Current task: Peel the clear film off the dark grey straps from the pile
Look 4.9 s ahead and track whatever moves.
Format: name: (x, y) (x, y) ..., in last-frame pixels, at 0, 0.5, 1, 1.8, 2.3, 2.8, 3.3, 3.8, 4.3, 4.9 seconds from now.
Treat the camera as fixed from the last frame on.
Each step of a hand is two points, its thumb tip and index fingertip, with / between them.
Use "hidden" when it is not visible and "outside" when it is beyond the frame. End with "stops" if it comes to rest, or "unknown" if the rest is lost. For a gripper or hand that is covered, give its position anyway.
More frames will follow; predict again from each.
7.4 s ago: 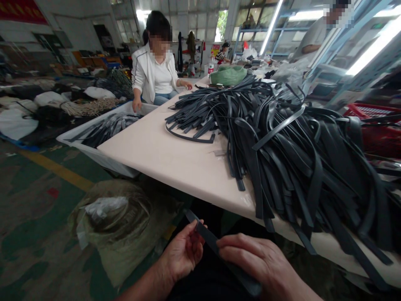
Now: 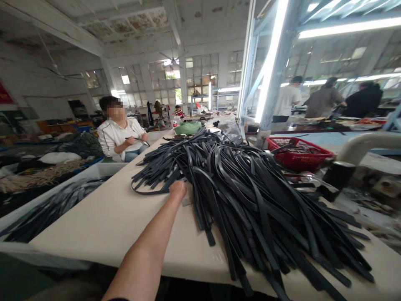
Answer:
dark grey strap: hidden hidden hidden (164, 256) (169, 252) (173, 248) (177, 245) (179, 250) (174, 264) (184, 256)
clear plastic film strip: (187, 189) (175, 199) (153, 270) (150, 274) (134, 294) outside outside outside (159, 280) (174, 285)
left hand: (189, 187)/(184, 187) (176, 199)/(173, 203) (152, 279)/(151, 291) outside/(149, 286) unknown

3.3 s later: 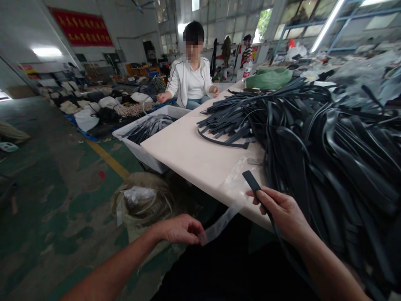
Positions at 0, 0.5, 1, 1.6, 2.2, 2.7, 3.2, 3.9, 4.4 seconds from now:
dark grey strap: (258, 192) (261, 198) (257, 205) (283, 206) (283, 203) (266, 208) (267, 208) (234, 245) (225, 232)
clear plastic film strip: (224, 219) (236, 220) (240, 208) (256, 219) (240, 226) (244, 232) (202, 181) (176, 208) (208, 213)
left hand: (198, 246)/(206, 243) (207, 249)/(217, 245) (220, 230)/(225, 220) (238, 213)/(247, 225) (214, 247)/(217, 246) (209, 287)/(223, 283) (146, 179)/(148, 192) (204, 214)/(207, 213) (214, 223)/(217, 221)
right hand: (254, 191)/(246, 196) (257, 197)/(249, 202) (257, 207)/(249, 214) (283, 206)/(270, 215) (283, 202)/(266, 206) (264, 208)/(253, 211) (267, 209)/(252, 213) (239, 250)/(241, 267) (228, 235)/(230, 249)

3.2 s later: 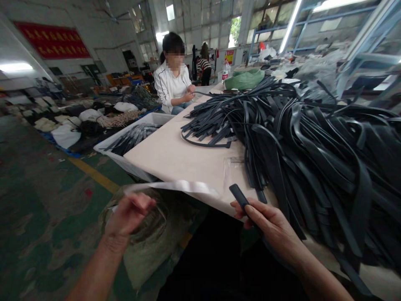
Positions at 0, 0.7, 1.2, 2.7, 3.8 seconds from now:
dark grey strap: (244, 204) (222, 245) (213, 234) (217, 225) (221, 242)
clear plastic film strip: (182, 186) (160, 218) (194, 217) (193, 210) (207, 221)
left hand: (122, 194)/(126, 207) (193, 219)/(195, 218) (203, 226)/(206, 224) (206, 218)/(210, 216) (206, 222)/(209, 220)
right hand: (243, 206)/(233, 211) (226, 250)/(230, 267) (216, 237)/(219, 250) (226, 230)/(220, 213) (243, 250)/(225, 252)

